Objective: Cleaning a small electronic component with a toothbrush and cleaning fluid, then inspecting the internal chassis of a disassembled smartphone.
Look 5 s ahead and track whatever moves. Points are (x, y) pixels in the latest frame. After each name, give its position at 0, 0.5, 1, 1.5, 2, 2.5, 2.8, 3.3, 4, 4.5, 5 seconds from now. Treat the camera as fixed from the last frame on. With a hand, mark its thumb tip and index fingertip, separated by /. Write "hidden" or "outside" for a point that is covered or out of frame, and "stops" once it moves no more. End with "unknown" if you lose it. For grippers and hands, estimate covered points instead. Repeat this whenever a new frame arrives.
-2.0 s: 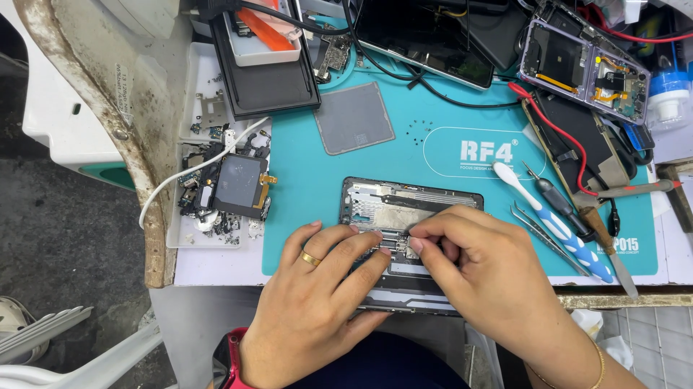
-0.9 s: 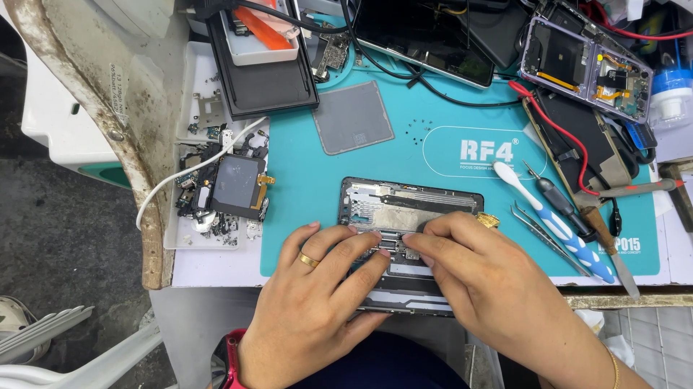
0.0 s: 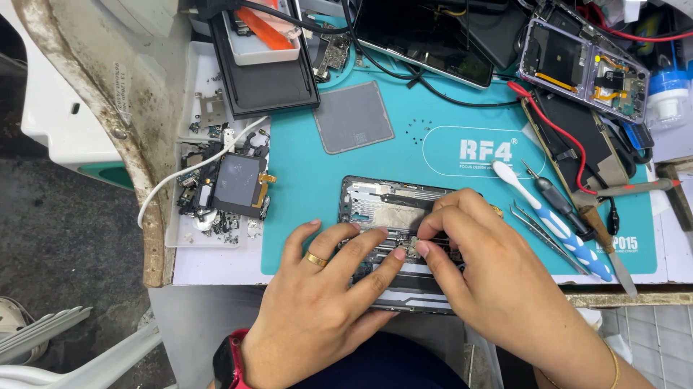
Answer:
left hand: (392, 308)/(399, 255) (401, 311)/(397, 252) (401, 307)/(395, 253) (401, 311)/(395, 253) (401, 310)/(406, 252) (408, 307)/(408, 248) (408, 315)/(412, 246) (412, 312)/(413, 245) (413, 310)/(410, 251) (413, 308)/(409, 253) (414, 300)/(384, 271)
right hand: (424, 247)/(424, 243) (420, 242)/(419, 241) (419, 243)/(419, 241) (419, 243)/(422, 246) (417, 240)/(417, 240) (447, 320)/(448, 265) (420, 320)/(428, 281) (428, 322)/(434, 283) (433, 320)/(435, 277) (430, 322)/(435, 285) (434, 316)/(438, 295)

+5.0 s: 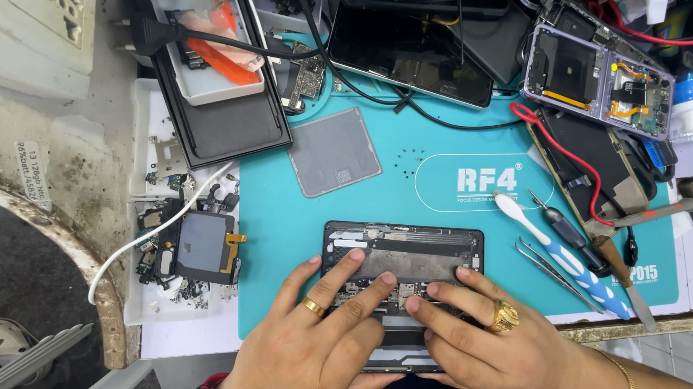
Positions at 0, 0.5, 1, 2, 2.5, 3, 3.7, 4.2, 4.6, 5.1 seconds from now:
black foldable phone chassis: (403, 295) (406, 292) (405, 301) (432, 341) (447, 354) (458, 372) outside outside outside outside
small metal hinge piece: (407, 294) (407, 294) (407, 294) (439, 344) (456, 366) (448, 378) outside hidden hidden hidden
left hand: (408, 372)/(375, 329) (410, 371)/(377, 334) outside (376, 378)/(388, 302) outside outside outside outside outside outside
right hand: (432, 375)/(437, 345) (425, 366)/(425, 345) (442, 324)/(453, 252) (482, 358)/(488, 249) (470, 374)/(477, 341) (459, 378)/(472, 366) outside/(485, 368) outside/(557, 339) outside outside

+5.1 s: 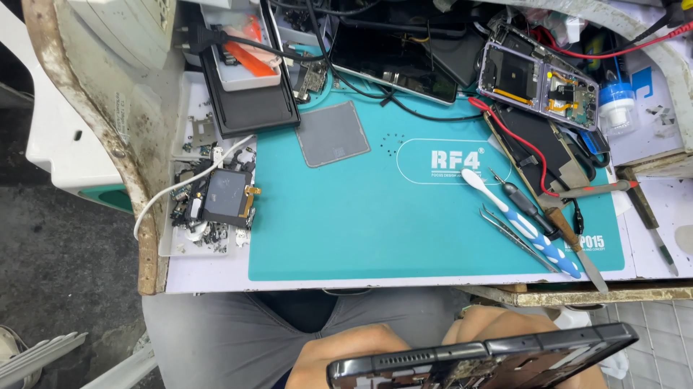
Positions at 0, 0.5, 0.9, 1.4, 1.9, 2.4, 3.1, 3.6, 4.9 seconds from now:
black foldable phone chassis: (482, 364) (475, 365) (470, 358) (499, 383) (465, 331) (444, 326) (436, 324) (430, 318) (426, 317)
small metal hinge piece: hidden hidden hidden hidden (465, 356) (449, 348) (446, 347) (453, 367) (449, 369)
left hand: (418, 368)/(418, 386) (452, 362)/outside (399, 359)/(403, 359) (418, 388)/outside (418, 366)/(466, 356) (430, 368)/(439, 357) (426, 368)/(425, 382) (421, 376)/(420, 369) (415, 370)/(414, 373)
right hand: (478, 366)/(463, 373) (510, 368)/(480, 380) (511, 374)/(475, 353) outside (479, 345)/(472, 272) (450, 346)/(456, 341) (450, 340)/(452, 340) outside outside/(462, 379)

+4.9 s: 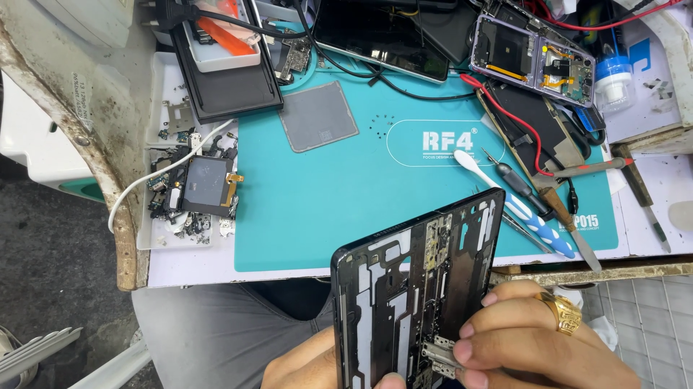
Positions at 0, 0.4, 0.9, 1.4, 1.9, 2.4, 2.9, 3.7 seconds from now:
black foldable phone chassis: (417, 306) (417, 306) (418, 302) (422, 302) (418, 303) (419, 307) (426, 320) (408, 301)
small metal hinge piece: (442, 358) (445, 355) (463, 321) (446, 315) (430, 316) (428, 330) (425, 341) (414, 318)
left hand: (405, 361)/(405, 364) (407, 366)/(407, 352) (410, 363)/(405, 326) (399, 346)/(413, 329) (395, 345)/(398, 312) (403, 344)/(393, 314) (420, 348)/(398, 328) (408, 325)/(386, 294)
right hand: (460, 381)/(455, 368) (464, 366)/(462, 361) (464, 333)/(483, 316) (446, 323)/(460, 300) (435, 317)/(444, 301) (428, 310)/(464, 303) (430, 331)/(468, 256) (431, 318)/(431, 306)

